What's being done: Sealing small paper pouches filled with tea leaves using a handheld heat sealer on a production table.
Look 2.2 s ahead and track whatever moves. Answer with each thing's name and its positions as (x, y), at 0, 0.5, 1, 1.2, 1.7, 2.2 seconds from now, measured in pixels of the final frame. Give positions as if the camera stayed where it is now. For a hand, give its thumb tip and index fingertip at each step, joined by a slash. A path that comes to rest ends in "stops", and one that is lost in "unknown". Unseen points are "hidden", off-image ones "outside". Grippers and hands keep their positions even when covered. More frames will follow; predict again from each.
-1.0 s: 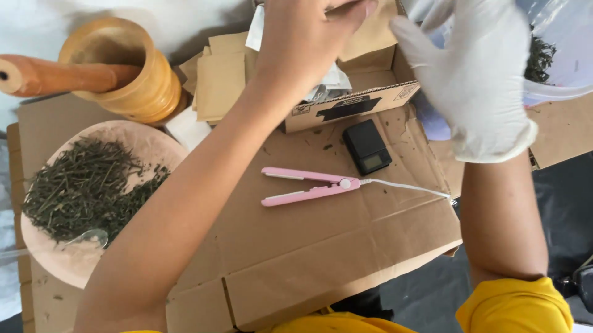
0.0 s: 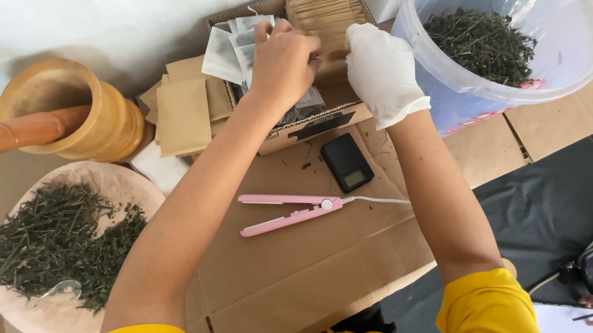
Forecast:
left hand: (319, 61)/(315, 64) (299, 53)/(313, 51) (308, 43)/(316, 41) (315, 47)/(321, 40) (217, 92)/(224, 78) (193, 118)/(200, 100)
right hand: (361, 57)/(359, 51) (351, 48)/(362, 31) (347, 56)/(350, 45) (351, 100)/(348, 85) (291, 88)/(301, 82) (294, 65)/(306, 66)

